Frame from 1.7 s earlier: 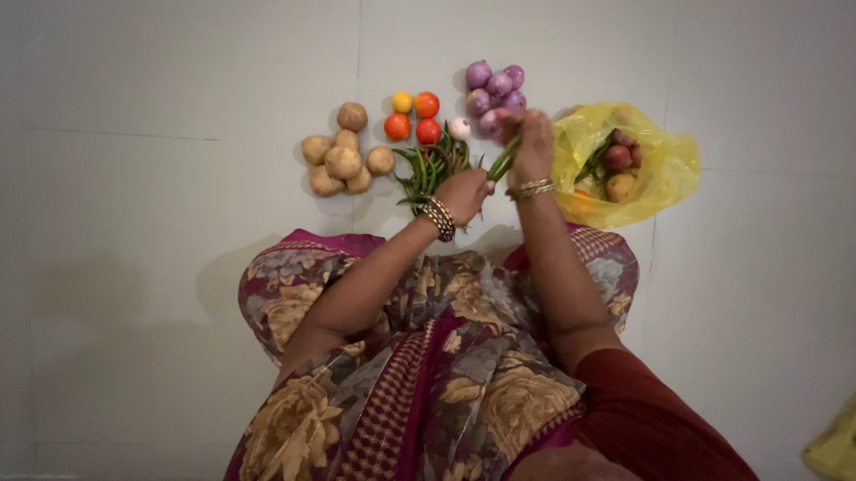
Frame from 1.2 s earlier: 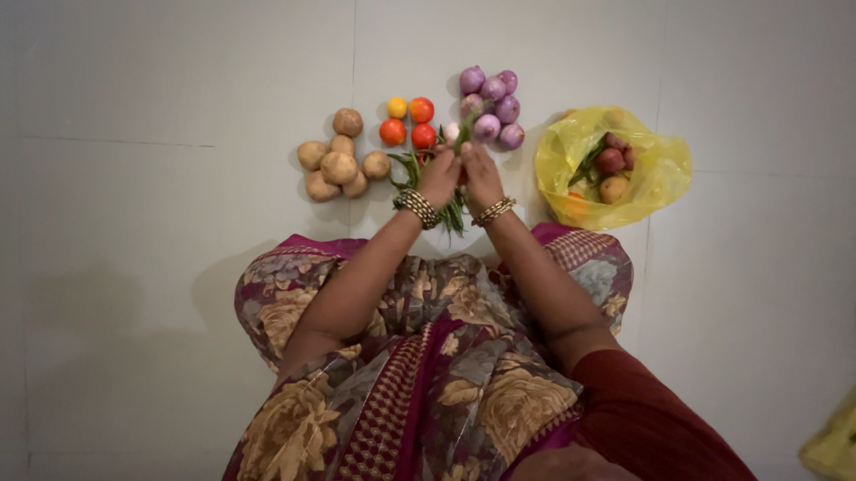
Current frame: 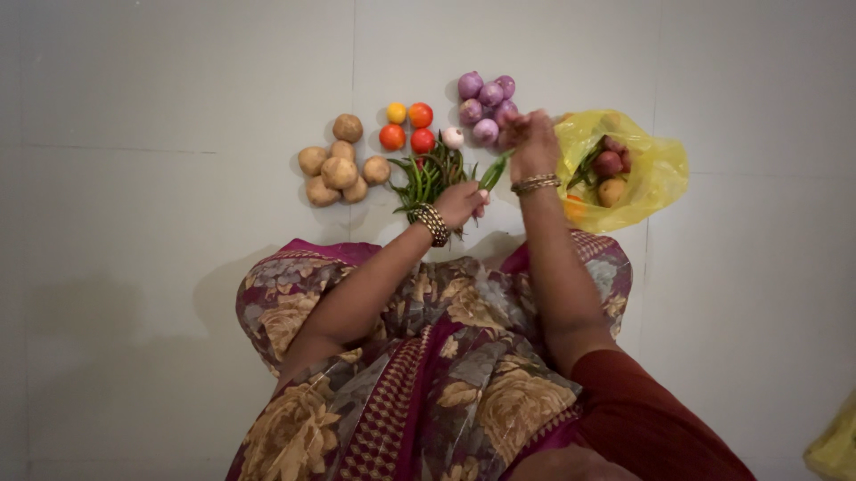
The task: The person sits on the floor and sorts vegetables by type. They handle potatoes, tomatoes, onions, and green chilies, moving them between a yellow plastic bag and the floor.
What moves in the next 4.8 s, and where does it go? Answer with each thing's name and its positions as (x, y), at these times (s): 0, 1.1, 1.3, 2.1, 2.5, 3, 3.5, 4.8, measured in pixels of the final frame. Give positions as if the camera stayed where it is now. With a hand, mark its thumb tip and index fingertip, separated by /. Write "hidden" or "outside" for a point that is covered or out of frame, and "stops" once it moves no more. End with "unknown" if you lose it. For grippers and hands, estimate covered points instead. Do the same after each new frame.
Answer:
green chili: (492, 174) (455, 137) (461, 138) (466, 137) (486, 167) (475, 154) (450, 138) (462, 150)
left hand: (484, 190)/(482, 202) (458, 158)/(463, 167) (459, 161)/(462, 164) (459, 164)/(464, 169) (480, 188)/(477, 199) (471, 174)/(467, 186) (453, 159)/(457, 169) (464, 172)/(466, 181)
right hand: (542, 108)/(526, 121) (470, 138)/(459, 141) (470, 143)/(450, 148) (455, 147)/(445, 155) (532, 114)/(512, 122) (479, 129)/(463, 138) (457, 148)/(443, 149) (488, 120)/(482, 124)

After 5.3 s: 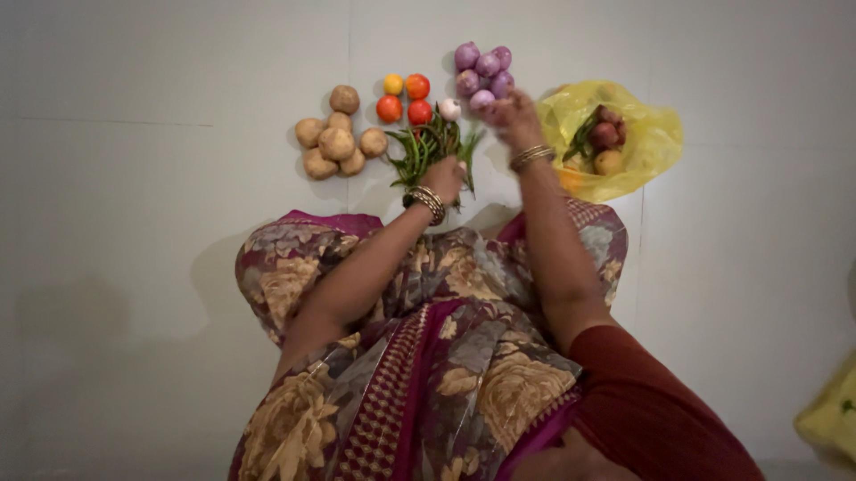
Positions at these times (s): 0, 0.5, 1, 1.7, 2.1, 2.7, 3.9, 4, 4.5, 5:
green chili: (468, 143) (404, 136) hidden hidden hidden hidden hidden hidden hidden hidden
orange tomato: (571, 175) (571, 175) (571, 175) (572, 156) (572, 145) (433, 114) (458, 149) (453, 144) (442, 128) (458, 144)
yellow plastic bag: (607, 140) (595, 132) (602, 116) (589, 150) stops
left hand: (462, 167)/(455, 172) (427, 151)/(417, 157) (431, 147)/(423, 146) (431, 147)/(423, 146) (446, 154)/(441, 147) (418, 105)/(426, 94) (470, 155)/(458, 122) (464, 145)/(453, 125) (445, 121)/(445, 110) (462, 136)/(456, 121)
right hand: (501, 100)/(503, 86) (551, 167)/(572, 149) (572, 111)/(581, 111) (557, 131)/(579, 126) (571, 139)/(582, 120) (435, 154)/(427, 125) (478, 115)/(451, 130) (476, 120)/(450, 119) (457, 138)/(463, 96) (477, 106)/(467, 92)

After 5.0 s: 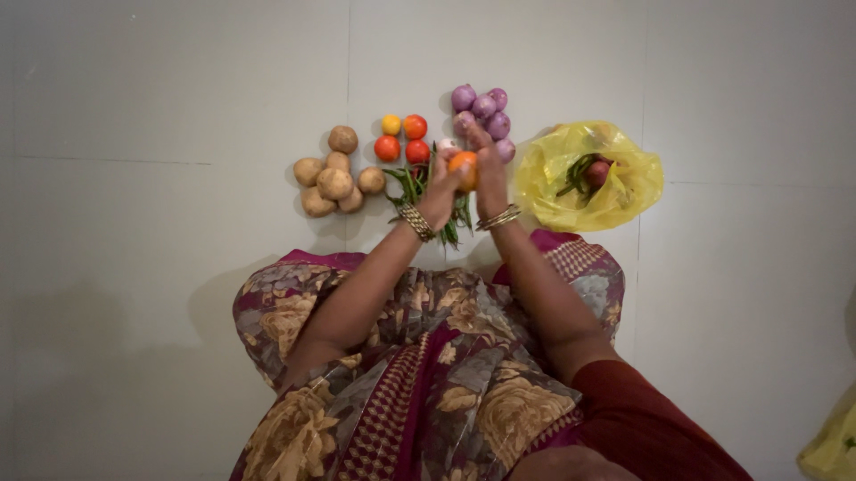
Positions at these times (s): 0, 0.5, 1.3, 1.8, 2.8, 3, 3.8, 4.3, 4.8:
orange tomato: (463, 170) (455, 159) (450, 149) (465, 171) (457, 165) (443, 151) (447, 155) (472, 179) (438, 148)
left hand: (465, 163)/(460, 150) (456, 156)/(457, 142) (424, 141)/(444, 135) (462, 167)/(456, 153) (447, 156)/(454, 147) (427, 146)/(441, 141) (432, 148)/(443, 141) (469, 167)/(473, 156) (422, 145)/(432, 133)
right hand: (480, 136)/(470, 123) (466, 155)/(467, 123) (440, 177)/(434, 148) (487, 140)/(459, 141) (473, 147)/(465, 129) (444, 172)/(442, 142) (454, 155)/(457, 130) (495, 141)/(476, 128) (441, 177)/(438, 147)

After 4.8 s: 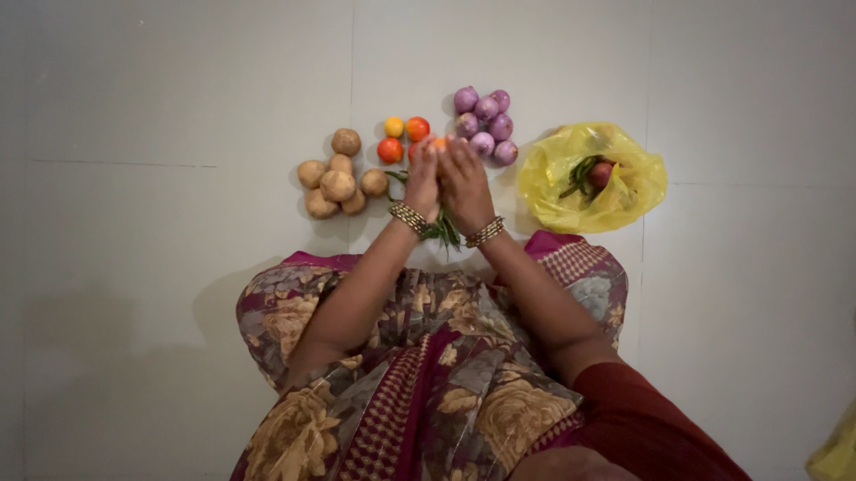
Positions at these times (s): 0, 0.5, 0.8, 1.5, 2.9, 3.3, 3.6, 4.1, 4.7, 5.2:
orange tomato: (441, 150) (475, 183) (442, 155) (470, 165) (455, 153) (452, 151) (466, 162) (464, 158) (486, 185) (445, 156)
left hand: (425, 146)/(435, 135) (479, 184)/(476, 165) (434, 150)/(435, 140) (468, 161)/(465, 147) (458, 154)/(447, 132) (453, 148)/(443, 128) (471, 165)/(465, 144) (464, 157)/(465, 143) (489, 179)/(492, 161) (436, 144)/(440, 137)
right hand: (444, 178)/(441, 148) (486, 145)/(461, 144) (448, 170)/(458, 136) (493, 144)/(473, 128) (473, 163)/(466, 145) (465, 170)/(471, 144) (479, 157)/(473, 132) (476, 154)/(478, 130) (496, 144)/(470, 143) (455, 178)/(468, 139)

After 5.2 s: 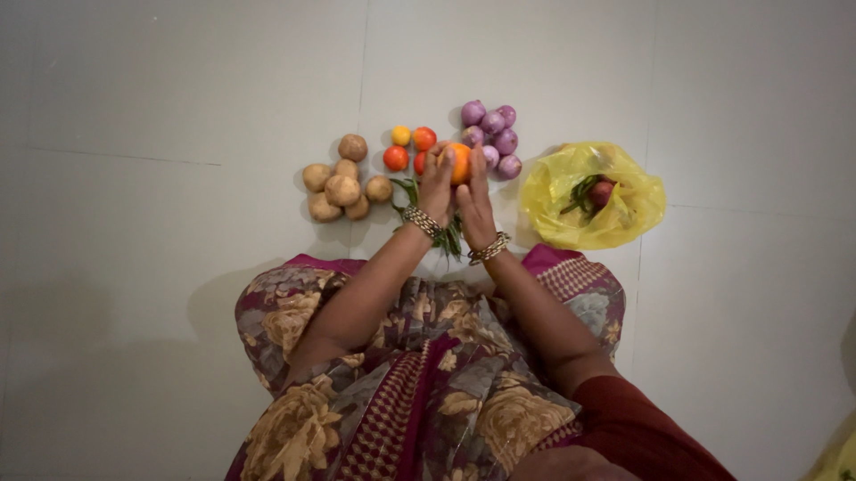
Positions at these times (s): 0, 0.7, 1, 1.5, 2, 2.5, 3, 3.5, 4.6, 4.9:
orange tomato: (455, 163) (468, 164) (469, 168) (486, 179) (460, 159) (469, 165) (481, 179) (463, 161) (453, 159) (487, 185)
left hand: (446, 151)/(450, 145) (461, 157)/(464, 150) (465, 161)/(469, 149) (481, 171)/(478, 158) (470, 157)/(469, 142) (468, 164)/(461, 146) (483, 174)/(484, 156) (463, 158)/(463, 142) (448, 153)/(445, 141) (486, 181)/(485, 168)
right hand: (464, 184)/(478, 147) (480, 175)/(482, 144) (478, 171)/(482, 139) (515, 154)/(500, 134) (471, 171)/(470, 145) (486, 169)/(484, 145) (508, 157)/(500, 135) (469, 170)/(474, 141) (463, 185)/(479, 152) (523, 156)/(499, 135)

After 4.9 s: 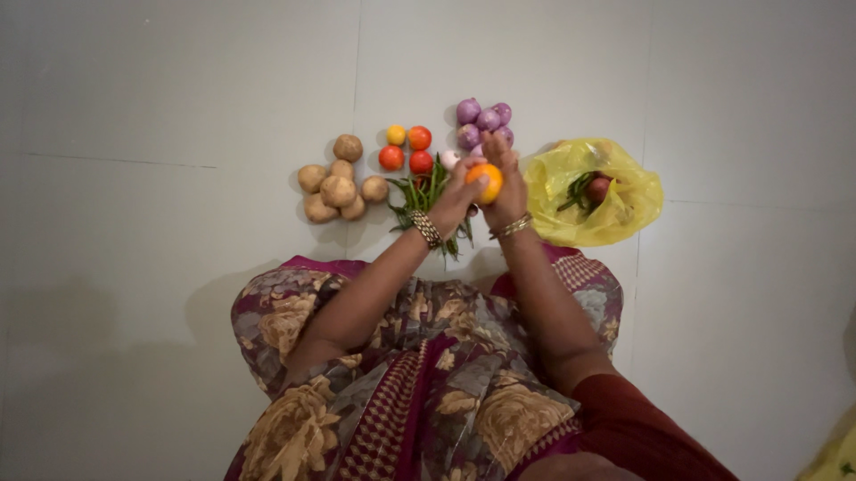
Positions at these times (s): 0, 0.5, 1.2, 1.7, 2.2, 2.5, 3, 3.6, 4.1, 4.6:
orange tomato: (484, 183) (461, 160) (472, 174) (450, 158) (481, 180) (449, 157) (494, 195) (474, 174) (475, 172) (486, 188)
left hand: (483, 179)/(482, 166) (456, 154)/(454, 142) (466, 165)/(464, 155) (446, 152)/(444, 139) (483, 181)/(477, 157) (439, 151)/(442, 140) (496, 198)/(493, 171) (481, 174)/(475, 155) (479, 173)/(471, 156) (486, 178)/(492, 170)
right hand: (520, 153)/(495, 133) (460, 174)/(465, 146) (505, 162)/(475, 151) (460, 184)/(478, 151) (510, 148)/(502, 130) (449, 190)/(456, 152) (518, 147)/(494, 144) (500, 162)/(494, 136) (493, 160)/(487, 131) (511, 154)/(492, 136)

